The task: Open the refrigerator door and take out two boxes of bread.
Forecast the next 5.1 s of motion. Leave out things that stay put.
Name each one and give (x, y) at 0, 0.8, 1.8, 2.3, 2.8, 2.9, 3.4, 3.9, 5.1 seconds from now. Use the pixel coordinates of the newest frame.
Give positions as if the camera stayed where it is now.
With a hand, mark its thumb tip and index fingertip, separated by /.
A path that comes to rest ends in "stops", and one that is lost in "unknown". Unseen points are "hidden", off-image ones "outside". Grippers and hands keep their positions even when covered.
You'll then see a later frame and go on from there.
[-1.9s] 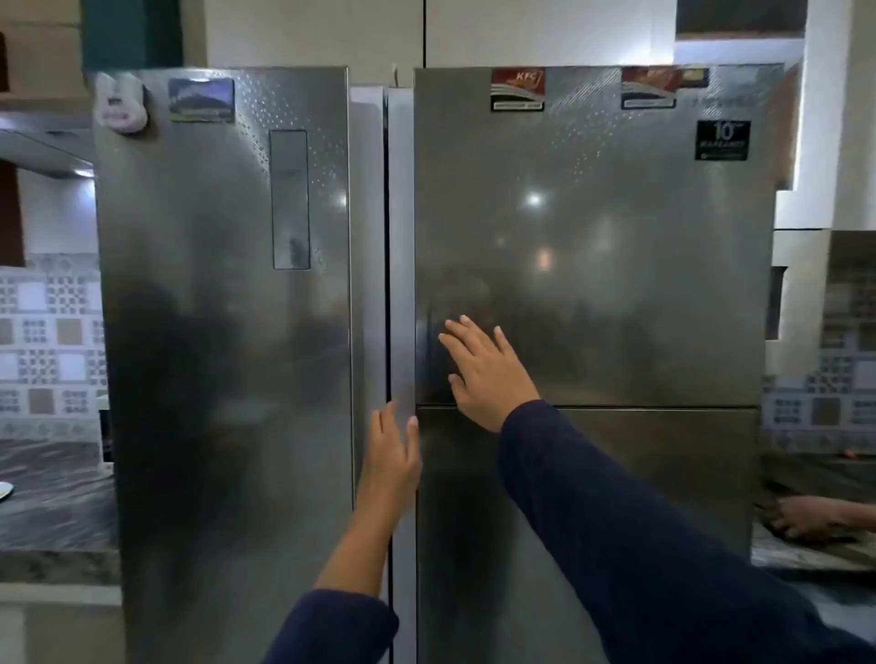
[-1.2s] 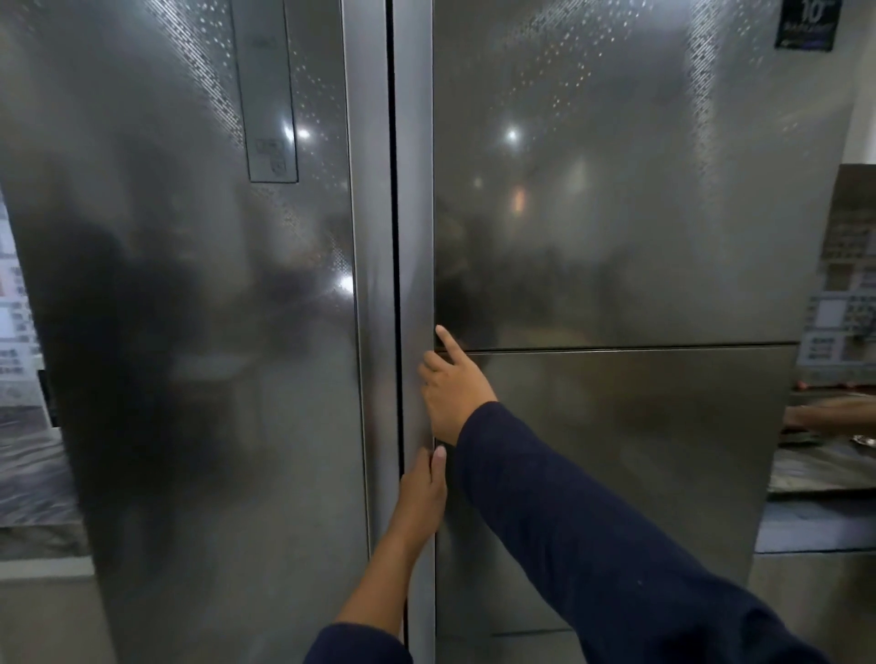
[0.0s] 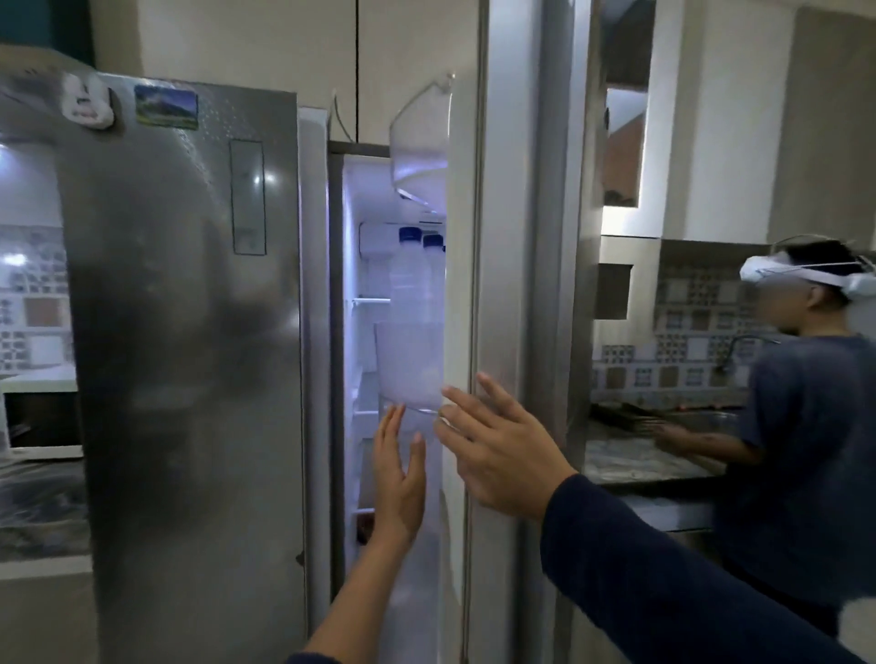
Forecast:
stainless steel refrigerator door: (527, 411) (649, 444) (716, 439) (726, 446) stops
left hand: (421, 432)/(400, 402) (587, 378)/(568, 344) (679, 391)/(674, 344) (646, 394)/(647, 353) (489, 392)/(487, 365) (457, 392)/(455, 370) (405, 390)/(399, 384) (424, 384)/(410, 390) (435, 389)/(417, 377)
right hand: (466, 453)/(450, 427) (631, 415)/(626, 349) (797, 388)/(833, 348) (779, 403)/(816, 353) (513, 418)/(509, 398) (486, 420)/(479, 403) (463, 391)/(467, 383) (447, 385)/(467, 385) (444, 388)/(455, 383)

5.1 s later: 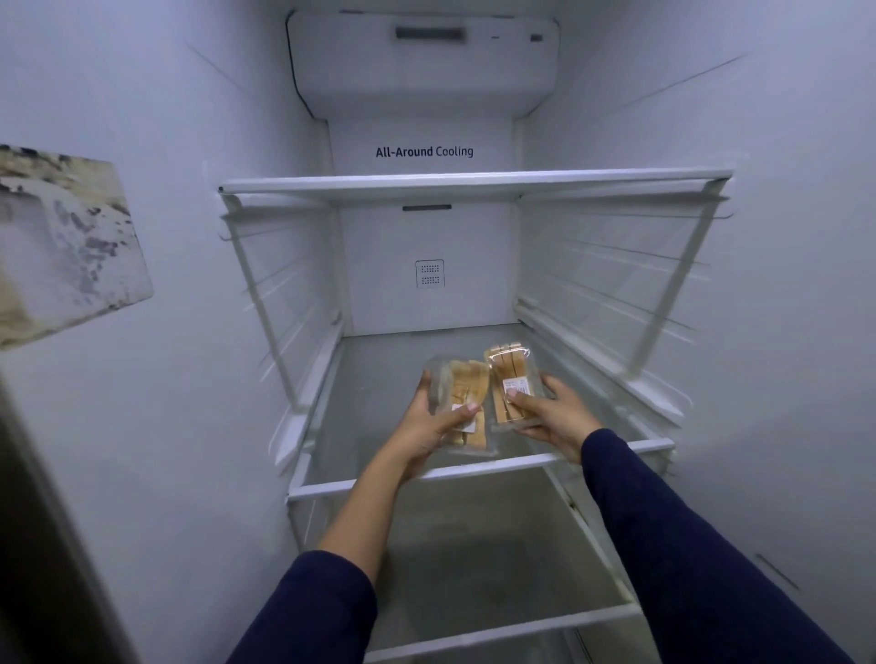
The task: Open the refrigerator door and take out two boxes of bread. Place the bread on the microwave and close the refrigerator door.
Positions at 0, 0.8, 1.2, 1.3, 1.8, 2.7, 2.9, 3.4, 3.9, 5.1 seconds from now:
clear plastic box of bread: (464, 404) outside hidden hidden hidden hidden hidden outside outside outside
clear plastic box of bread: (513, 385) (580, 511) hidden hidden hidden hidden hidden outside outside outside
left hand: (488, 411)/(439, 368) outside/(316, 484) unknown
right hand: (504, 398)/(522, 375) (566, 588)/(625, 435) unknown

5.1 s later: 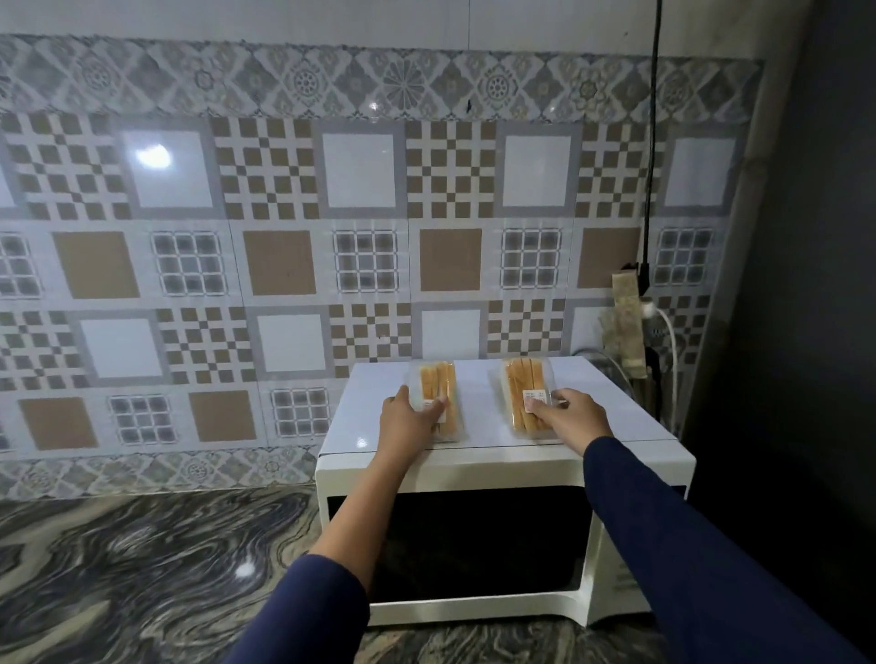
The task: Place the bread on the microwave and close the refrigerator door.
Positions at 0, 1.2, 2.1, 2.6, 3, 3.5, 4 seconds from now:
left hand: (449, 393)/(417, 392) (404, 406)/(396, 393) unknown
right hand: (529, 398)/(549, 393) (595, 444)/(601, 465) unknown

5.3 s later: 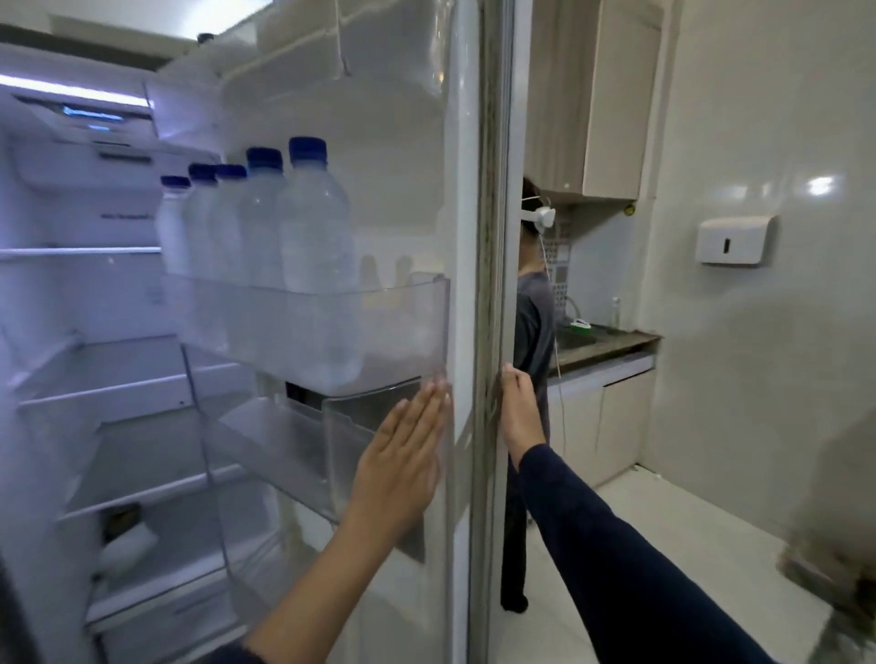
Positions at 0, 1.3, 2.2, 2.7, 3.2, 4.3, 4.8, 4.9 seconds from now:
stainless steel refrigerator door: (356, 411) (196, 432) (149, 340) (155, 329) (164, 326) outside hidden hidden
left hand: (434, 445)/(439, 389) outside outside outside (1, 322)/outside outside unknown
right hand: (506, 366)/(493, 369) (118, 433)/(121, 406) (75, 293)/(95, 252) (92, 308)/(109, 265) (110, 326)/(109, 280) outside unknown

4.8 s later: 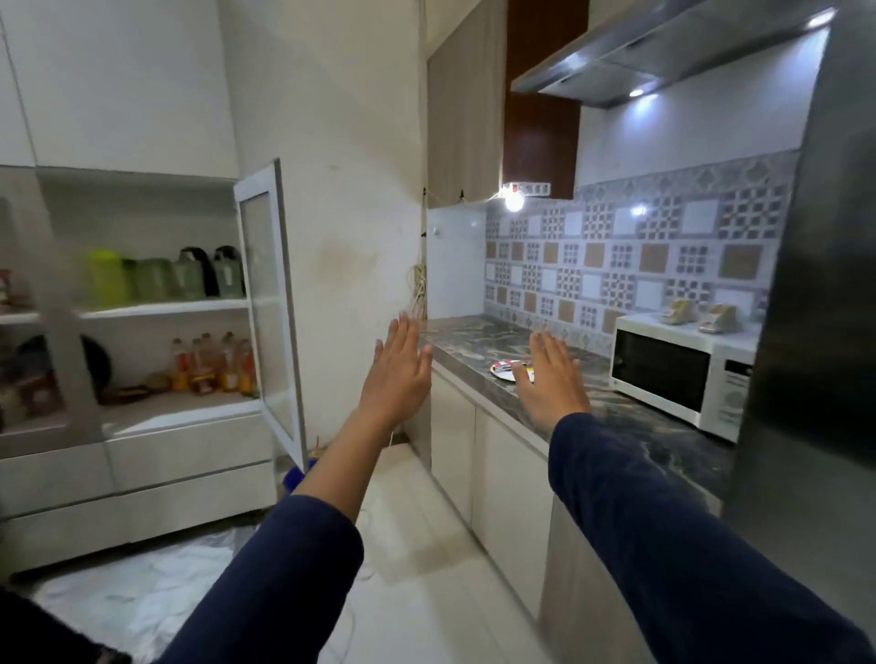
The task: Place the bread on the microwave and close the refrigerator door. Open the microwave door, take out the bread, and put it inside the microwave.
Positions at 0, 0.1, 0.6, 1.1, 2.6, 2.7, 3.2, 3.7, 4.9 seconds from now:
white microwave door with dark window: (660, 370) (660, 370) (660, 370) (660, 370) (659, 376) (658, 377) (654, 382) (638, 382) (595, 375)
left hand: (428, 344)/(412, 310) (420, 343)/(406, 313) (457, 297)/(447, 281) (498, 287)/(494, 275) (710, 375)/(702, 379) (710, 375)/(705, 381) (692, 380)/(677, 379) (642, 379)/(642, 384) (521, 356)/(527, 363)
right hand: (520, 361)/(535, 330) (502, 357)/(515, 330) (497, 306)/(505, 290) (530, 299)/(544, 289) (738, 352)/(740, 343) (738, 351)/(739, 344) (741, 352)/(743, 348) (646, 343)/(645, 339) (526, 341)/(535, 325)

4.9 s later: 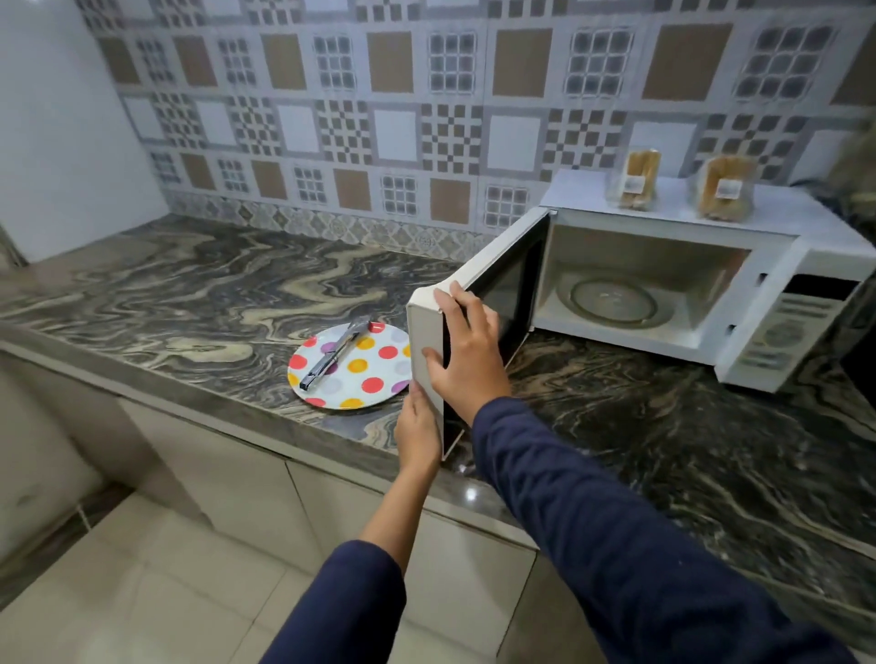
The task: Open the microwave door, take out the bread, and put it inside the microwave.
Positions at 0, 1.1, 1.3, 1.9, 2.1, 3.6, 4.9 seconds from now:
clear plastic box of bread: (635, 178) (635, 178) (635, 178) (635, 178) (639, 178) (657, 206) (611, 417)
clear plastic box of bread: (725, 188) (725, 188) (725, 188) (725, 188) (722, 188) (739, 214) (718, 436)
white microwave door with dark window: (495, 322) (458, 307) stops
left hand: (413, 382)/(417, 378) (574, 274)/(558, 236) (641, 246)/(623, 213) (651, 156)/(611, 152) (655, 178)/(607, 176) (670, 236)/(635, 199) (615, 440)/(585, 406)
right hand: (431, 351)/(438, 294) (741, 339)/(732, 294) (822, 299)/(818, 259) (765, 184)/(783, 172) (733, 186)/(761, 182) (747, 236)/(782, 197) (721, 461)/(747, 447)

